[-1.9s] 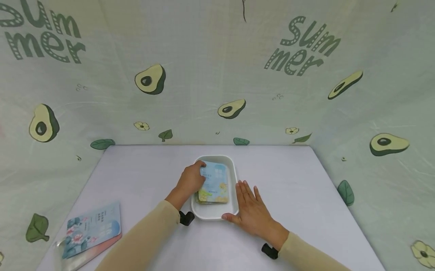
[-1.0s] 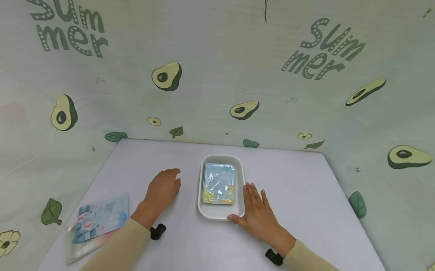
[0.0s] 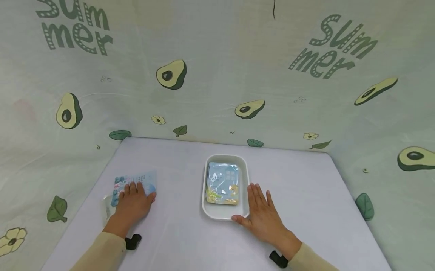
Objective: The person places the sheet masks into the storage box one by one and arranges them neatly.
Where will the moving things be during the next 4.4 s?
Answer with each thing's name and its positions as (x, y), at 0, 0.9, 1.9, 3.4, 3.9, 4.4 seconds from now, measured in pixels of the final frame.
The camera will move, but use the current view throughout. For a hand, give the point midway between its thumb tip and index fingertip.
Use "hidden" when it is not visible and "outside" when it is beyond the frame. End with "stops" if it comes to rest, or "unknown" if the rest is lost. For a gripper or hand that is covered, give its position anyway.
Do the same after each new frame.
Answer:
blue sheet mask packet with pink flowers: (135, 187) (153, 191) (158, 188) (160, 173) (162, 173) (178, 168)
pink and silver sheet mask packet: (117, 208) (134, 199) stops
left hand: (143, 191) (161, 206) (158, 185) (150, 165) (151, 166) (168, 160)

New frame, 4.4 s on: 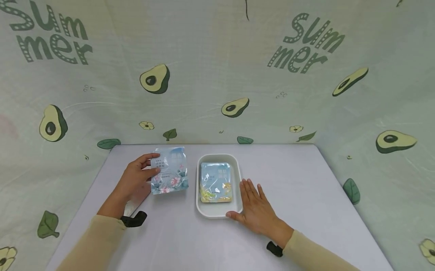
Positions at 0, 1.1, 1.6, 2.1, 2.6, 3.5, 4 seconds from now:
blue sheet mask packet with pink flowers: (169, 170) (216, 178) stops
pink and silver sheet mask packet: (134, 200) (134, 200) (134, 200) (134, 200) (125, 200) (155, 197) (167, 194)
left hand: (159, 164) (212, 172) (207, 169) (188, 170) (142, 188) (140, 212) (161, 214)

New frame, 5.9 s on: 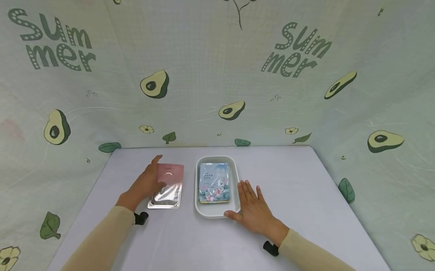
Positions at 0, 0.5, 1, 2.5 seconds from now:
pink and silver sheet mask packet: (167, 185) (167, 184) (168, 186) (209, 174)
left hand: (162, 172) (160, 181) (160, 184) (200, 171)

